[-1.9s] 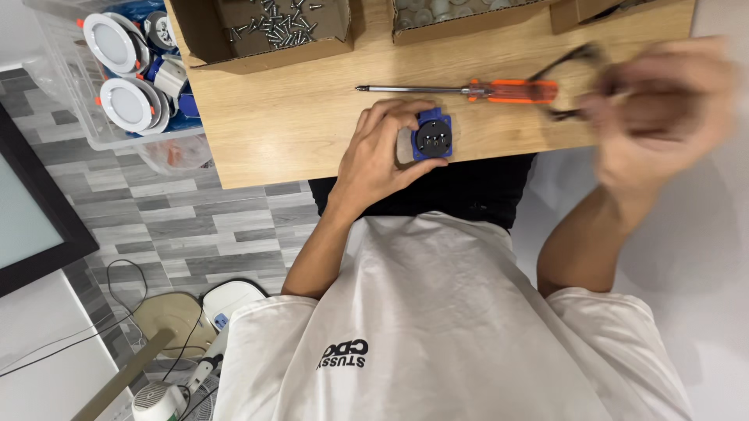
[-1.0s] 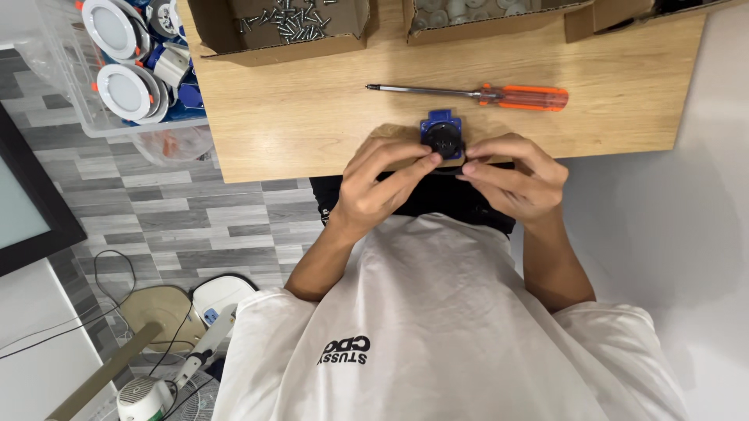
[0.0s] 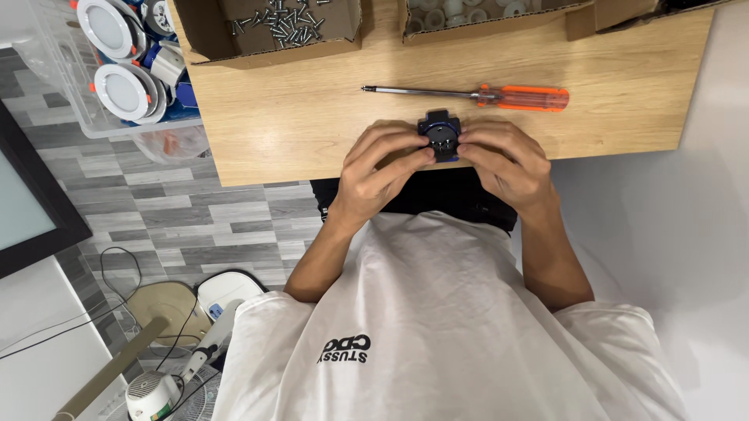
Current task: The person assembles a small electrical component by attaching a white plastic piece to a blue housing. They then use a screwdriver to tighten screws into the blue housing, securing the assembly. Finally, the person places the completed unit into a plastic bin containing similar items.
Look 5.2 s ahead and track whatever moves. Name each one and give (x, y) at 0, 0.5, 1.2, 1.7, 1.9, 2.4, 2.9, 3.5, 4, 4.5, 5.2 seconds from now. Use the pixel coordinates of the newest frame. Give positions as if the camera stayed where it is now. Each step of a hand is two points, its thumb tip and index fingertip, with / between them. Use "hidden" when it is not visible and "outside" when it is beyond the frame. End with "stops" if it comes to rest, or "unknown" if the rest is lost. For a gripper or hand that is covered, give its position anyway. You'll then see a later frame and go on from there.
blue socket housing with black core: (441, 136) (440, 135) (439, 138) (437, 138) (435, 140) (433, 139) (432, 144) (430, 148) (432, 163) (427, 163) (397, 138)
black rubber gasket: (441, 133) (440, 134) (439, 137) (437, 138) (435, 139) (433, 140) (433, 145) (431, 148) (431, 166) (427, 166) (398, 142)
left hand: (433, 148)/(436, 151) (431, 148)/(436, 151) (426, 158)/(430, 159) (435, 168)/(421, 162) (435, 163)/(411, 152) (435, 160)/(409, 149) (432, 164)/(407, 157) (429, 166)/(405, 159) (436, 185)/(423, 153) (417, 162)/(418, 155) (408, 159)/(403, 100)
right hand: (462, 139)/(455, 146) (457, 141)/(453, 146) (453, 150)/(452, 162) (457, 151)/(453, 158) (457, 152)/(452, 158) (453, 158)/(453, 159) (451, 130)/(448, 128) (447, 130)/(446, 130) (449, 151)/(446, 147) (444, 154)/(443, 153) unknown

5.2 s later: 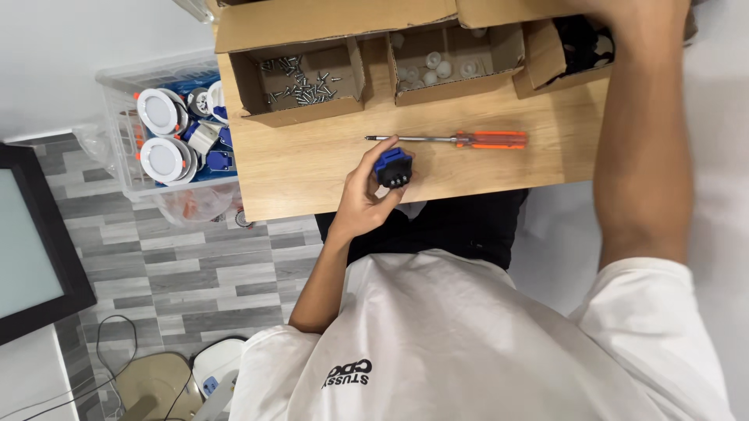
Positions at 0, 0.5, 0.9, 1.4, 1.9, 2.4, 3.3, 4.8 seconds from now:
blue socket housing with black core: (393, 167) (385, 163) (379, 162) (372, 173) (392, 176) (423, 167) stops
black rubber gasket: (394, 172) (387, 167) (381, 164) (376, 171) hidden hidden hidden hidden
white plastic base box: hidden hidden hidden (434, 167) (425, 165) (431, 161) (419, 172) (419, 172)
left hand: (403, 186)/(396, 138) (397, 184)/(389, 136) (373, 176)/(378, 132) (380, 186)/(371, 147) (414, 200)/(387, 155) (434, 188)/(424, 155) (435, 178)/(426, 161) (434, 186)/(427, 159)

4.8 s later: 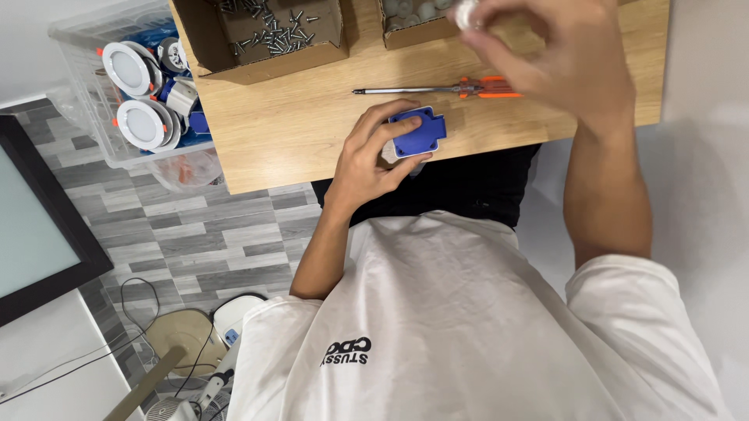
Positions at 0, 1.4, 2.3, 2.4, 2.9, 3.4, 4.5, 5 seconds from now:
blue socket housing with black core: (417, 132) (417, 152) (422, 162) (426, 163) (423, 160) (412, 151) (419, 133) (417, 129)
white plastic base box: (411, 137) (419, 145) (420, 160) (425, 161) (420, 159) (410, 151) (416, 134) (413, 131)
small white plastic cable gland: hidden (452, 141) (458, 160) (458, 160) (459, 158) hidden hidden hidden
orange-handled screwdriver: (456, 89) (456, 89) (456, 89) (456, 89) (456, 89) (456, 89) outside (375, 5)
left hand: (429, 152)/(419, 121) (431, 169)/(420, 141) (433, 193)/(421, 151) (438, 190)/(428, 156) (433, 187)/(420, 151) (422, 174)/(412, 146) (416, 147)/(410, 123) (415, 144)/(405, 116)

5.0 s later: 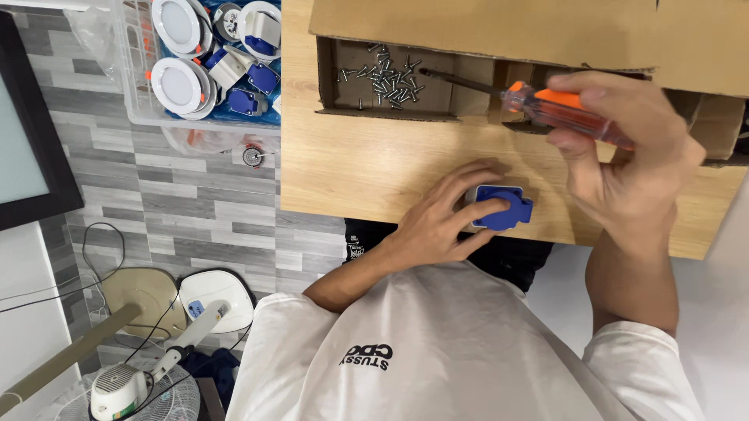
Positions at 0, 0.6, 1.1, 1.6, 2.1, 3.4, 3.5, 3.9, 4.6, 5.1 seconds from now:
orange-handled screwdriver: (521, 98) (663, 170) (660, 235) (666, 244) (674, 237) (642, 220) (633, 235) (662, 270) (637, 254) (612, 229)
small silver screw: hidden (455, 120) (461, 200) (474, 214) (510, 223) hidden hidden (597, 273) (570, 261) (550, 235)
left hand: (499, 226)/(504, 203) (445, 212)/(443, 181) (462, 209)/(476, 196) (469, 202)/(480, 201) (509, 216)/(514, 210) (512, 235)/(507, 196) stops
right hand: (564, 123)/(595, 98) outside/(735, 176) outside/(730, 231) outside/(743, 210) outside/(724, 184) (557, 234)/(681, 188) (552, 254)/(665, 178) (653, 270)/(685, 224) (676, 245)/(652, 209) (579, 203)/(632, 166)

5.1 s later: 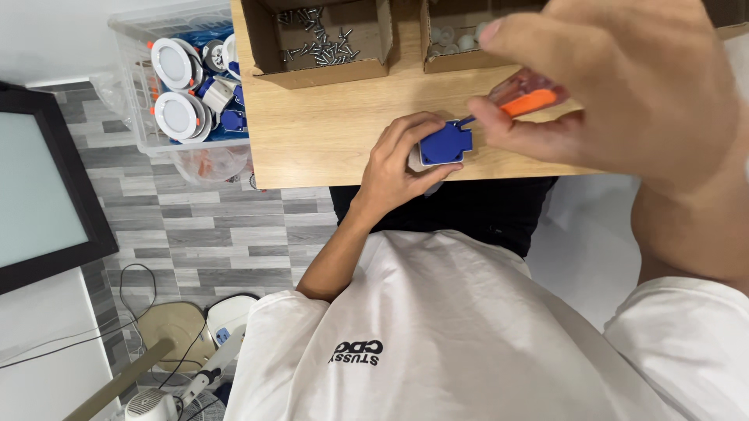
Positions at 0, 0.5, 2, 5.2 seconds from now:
right hand: (473, 86)/(498, 30) (534, 117)/(495, 33) (442, 149)/(481, 44) unknown

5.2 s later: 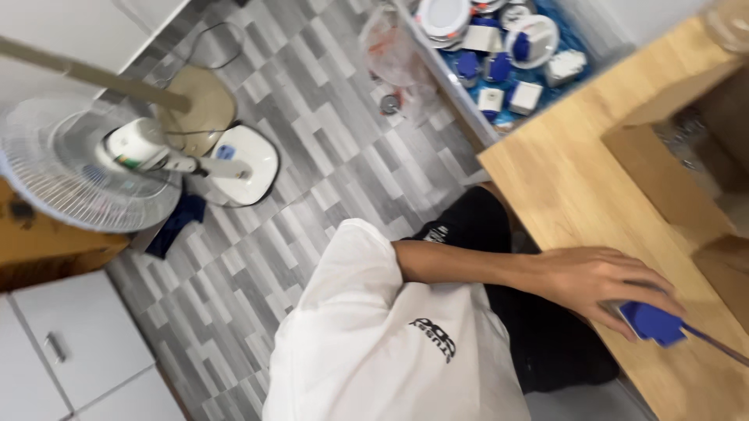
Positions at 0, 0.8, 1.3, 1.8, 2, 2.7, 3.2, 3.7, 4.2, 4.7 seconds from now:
blue socket housing with black core: (652, 322) (671, 316) (677, 317) (679, 318) (682, 320) (700, 331) (694, 334) stops
white plastic base box: (632, 317) (660, 311) (666, 310) (669, 311) (671, 313) (686, 321) (682, 325) stops
small silver screw: hidden hidden hidden (709, 320) (712, 322) (731, 336) (725, 339) stops
small silver screw: hidden hidden hidden outside outside outside outside (715, 261) (657, 245) (655, 251)
left hand: (633, 339)/(676, 310) (651, 335)/(697, 312) (661, 336)/(706, 310) (662, 339)/(709, 313) (664, 342)/(707, 314) (680, 343)/(713, 302) (703, 253)/(735, 227) (702, 266)/(724, 263) (648, 246)/(662, 238) (647, 255)/(661, 247)

